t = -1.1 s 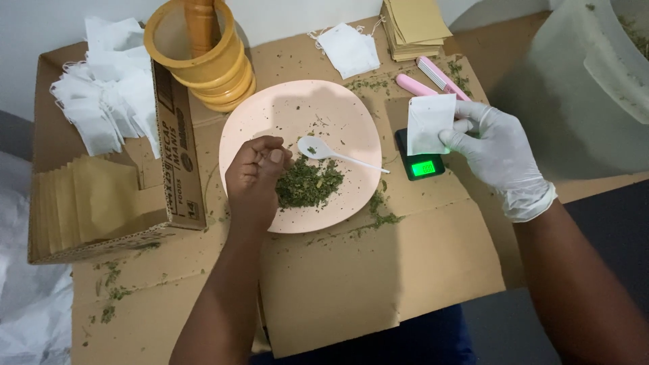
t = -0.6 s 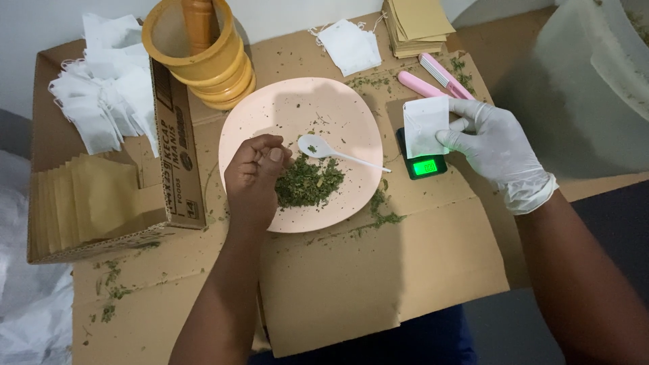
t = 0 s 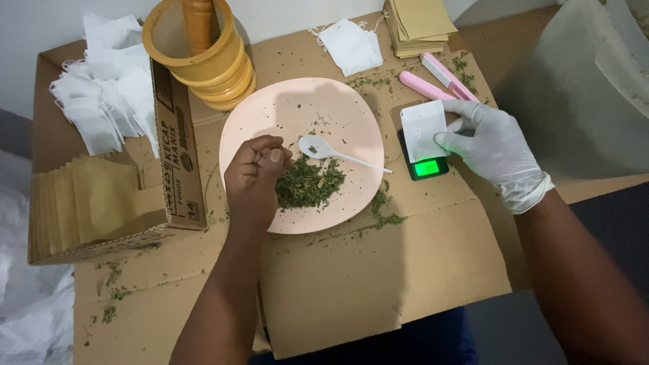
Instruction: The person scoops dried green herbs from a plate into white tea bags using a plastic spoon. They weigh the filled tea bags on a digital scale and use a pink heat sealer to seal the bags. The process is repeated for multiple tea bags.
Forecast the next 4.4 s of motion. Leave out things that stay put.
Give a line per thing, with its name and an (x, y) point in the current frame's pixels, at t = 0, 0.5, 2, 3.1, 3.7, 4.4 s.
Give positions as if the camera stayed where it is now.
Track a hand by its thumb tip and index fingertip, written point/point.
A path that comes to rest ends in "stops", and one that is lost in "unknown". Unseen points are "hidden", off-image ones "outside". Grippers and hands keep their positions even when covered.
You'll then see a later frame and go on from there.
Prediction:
right hand: (437, 138)/(429, 106) (450, 128)/(441, 97) (465, 112)/(465, 92) stops

